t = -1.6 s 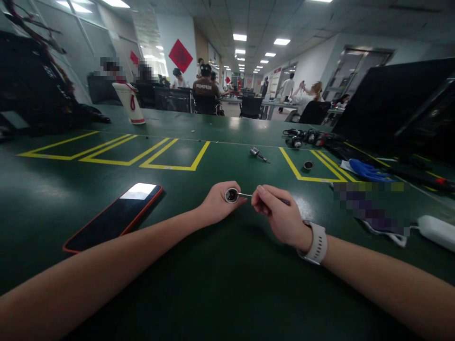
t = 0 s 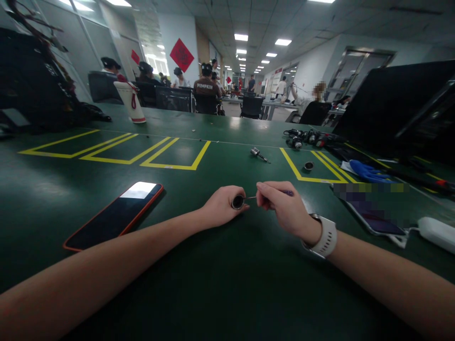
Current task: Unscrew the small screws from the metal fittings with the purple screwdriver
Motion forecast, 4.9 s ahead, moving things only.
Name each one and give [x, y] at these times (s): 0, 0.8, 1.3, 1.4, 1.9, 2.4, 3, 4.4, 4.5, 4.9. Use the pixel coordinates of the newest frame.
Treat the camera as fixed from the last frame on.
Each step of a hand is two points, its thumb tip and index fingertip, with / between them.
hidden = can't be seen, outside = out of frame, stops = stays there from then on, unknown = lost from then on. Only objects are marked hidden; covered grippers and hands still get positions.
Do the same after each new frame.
left hand: [248, 207]/[244, 207] [249, 207]/[243, 207] [250, 211]/[246, 205] [249, 210]/[246, 206] [243, 206]/[244, 205] [240, 200]/[241, 198] [246, 205]/[240, 206] [239, 210]/[236, 209] [238, 210]/[235, 210] [242, 208]/[237, 208]
right hand: [256, 183]/[260, 208] [258, 183]/[262, 208] [262, 181]/[268, 206] [263, 181]/[268, 205] [253, 191]/[261, 215] [250, 196]/[246, 197] [247, 198]/[244, 201] [249, 203]/[243, 199] stops

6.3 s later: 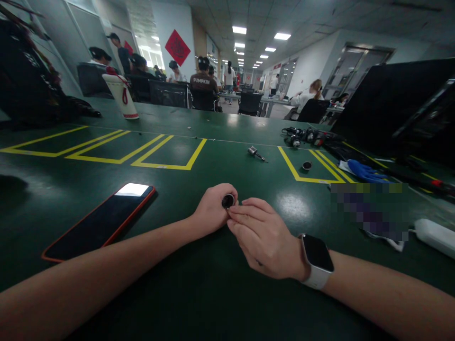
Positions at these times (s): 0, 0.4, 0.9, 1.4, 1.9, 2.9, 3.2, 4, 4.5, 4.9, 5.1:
purple screwdriver: [266, 206] [267, 205] [265, 196] [266, 198] [264, 195] [260, 195] [261, 192] [266, 205] [269, 196] [272, 203] [270, 197]
metal fitting with stem: [228, 201] [228, 202] [228, 204] [229, 204] [227, 204] [225, 200] [224, 199] [233, 214] [231, 209] stops
left hand: [231, 205]/[235, 207] [240, 207]/[237, 207] [234, 208]/[235, 209] [240, 209]/[238, 208] [240, 206]/[236, 207] [238, 203]/[233, 202] [237, 204]/[233, 203] [241, 215]/[240, 217] [239, 212]/[239, 213] stops
right hand: [237, 237]/[225, 230] [246, 207]/[240, 205] [247, 200]/[246, 196] [249, 201]/[243, 198] [246, 198]/[244, 200] [246, 197]/[242, 198] [245, 190]/[243, 196] [244, 201]/[251, 216] [252, 189]/[250, 207] [253, 195]/[251, 212] [255, 189]/[250, 204]

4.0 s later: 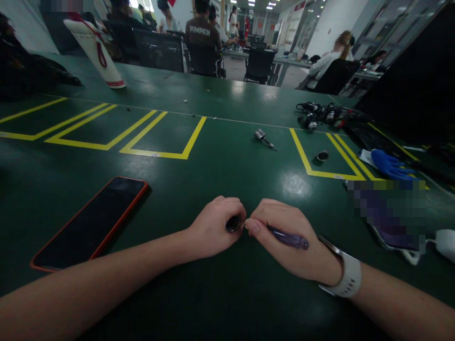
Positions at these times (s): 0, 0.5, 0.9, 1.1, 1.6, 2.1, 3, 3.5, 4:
purple screwdriver: [276, 234] [279, 216] [283, 229] [281, 219] [287, 226] [298, 216] [297, 201] [271, 220] [317, 161]
metal fitting with stem: [233, 224] [232, 220] [233, 222] [232, 220] [229, 220] [227, 219] [230, 219] [248, 218] [297, 161]
left hand: [243, 225]/[241, 228] [241, 222]/[240, 226] [243, 221]/[241, 226] [242, 221]/[240, 225] [244, 220]/[238, 222] [249, 218]/[238, 220] [254, 220]/[240, 218] [241, 227]/[256, 196] [245, 213]/[239, 179]
right hand: [248, 227]/[256, 243] [258, 206]/[255, 226] [260, 216]/[256, 235] [262, 207]/[254, 225] [269, 210]/[258, 227] [287, 194]/[282, 221] [285, 191]/[278, 190] [249, 228]/[256, 221] [295, 162]/[307, 159]

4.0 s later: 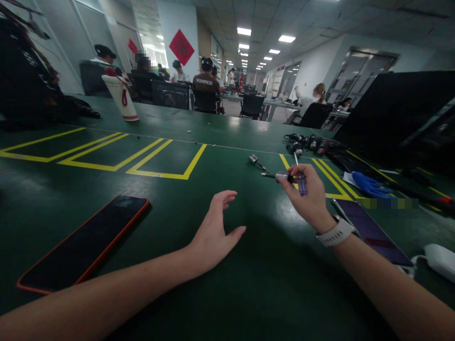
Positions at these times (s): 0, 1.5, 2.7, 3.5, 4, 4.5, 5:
purple screwdriver: [300, 178] [256, 165] [293, 233] [277, 226] [281, 231] [282, 243] [279, 230]
metal fitting with stem: [282, 177] [299, 184] stops
metal fitting with stem: [255, 160] [253, 160] [232, 229] stops
left hand: [242, 227]/[236, 194] [247, 231]/[252, 227] [251, 235]/[242, 232] [247, 230]/[238, 235] stops
right hand: [283, 179]/[292, 177] [251, 167]/[254, 161] [275, 213]/[272, 250] [264, 207]/[263, 240] [261, 214]/[264, 248] [256, 226]/[264, 257] [264, 212]/[264, 246]

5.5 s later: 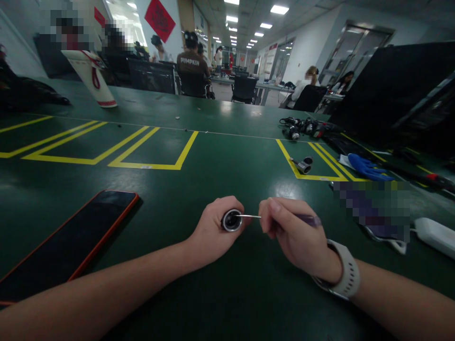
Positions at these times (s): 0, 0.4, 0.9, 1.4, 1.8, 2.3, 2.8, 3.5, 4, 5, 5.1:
purple screwdriver: [286, 219] [295, 236] [282, 274] [290, 269] [297, 252] [292, 214] [292, 221] [299, 219] [290, 234] [257, 233] [264, 215]
metal fitting with stem: [232, 221] [231, 218] [230, 221] [234, 221] [240, 229] [235, 224] [235, 226] [229, 217] [228, 217] [239, 224] [245, 204]
left hand: [248, 221]/[239, 227] [249, 218]/[239, 224] [245, 215]/[237, 224] [250, 223]/[242, 223] [254, 237]/[248, 233] [250, 225]/[243, 228] [249, 224]/[243, 227] [249, 219]/[239, 221] [250, 218]/[238, 221] [249, 234]/[257, 203] [245, 222]/[247, 186]
right hand: [268, 203]/[267, 236] [270, 222]/[274, 255] [253, 257]/[261, 274] [260, 251]/[274, 278] [258, 240]/[282, 265] [268, 195]/[274, 232] [265, 205]/[276, 244] [284, 201]/[284, 237] [266, 224]/[274, 254] [244, 235]/[243, 240] [251, 217]/[250, 219]

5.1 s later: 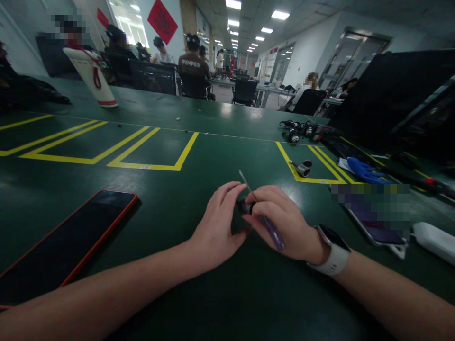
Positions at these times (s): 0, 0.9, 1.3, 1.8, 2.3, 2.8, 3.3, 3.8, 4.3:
purple screwdriver: [264, 218] [317, 169] [303, 168] [269, 191] [248, 229] [249, 229] [251, 227] [285, 222] [273, 225]
metal fitting with stem: [302, 170] [302, 170] [292, 169] [257, 192] [231, 222] [230, 222] [231, 225] [223, 207] [227, 212]
metal fitting with stem: [246, 207] hidden hidden [314, 175] stops
left hand: [244, 225]/[248, 189] [248, 232]/[257, 204] [248, 232]/[257, 208] [246, 225]/[248, 197] [233, 239]/[243, 210] [231, 234]/[241, 207] [226, 230]/[237, 223] [225, 215]/[224, 202] [229, 214]/[228, 196]
right hand: [251, 220]/[251, 222] [313, 169]/[315, 166] [296, 167]/[298, 164] [265, 195]/[261, 191] [244, 235]/[239, 233] [243, 234]/[240, 232] [247, 234]/[240, 232] [269, 220]/[262, 233] [255, 224]/[254, 240]

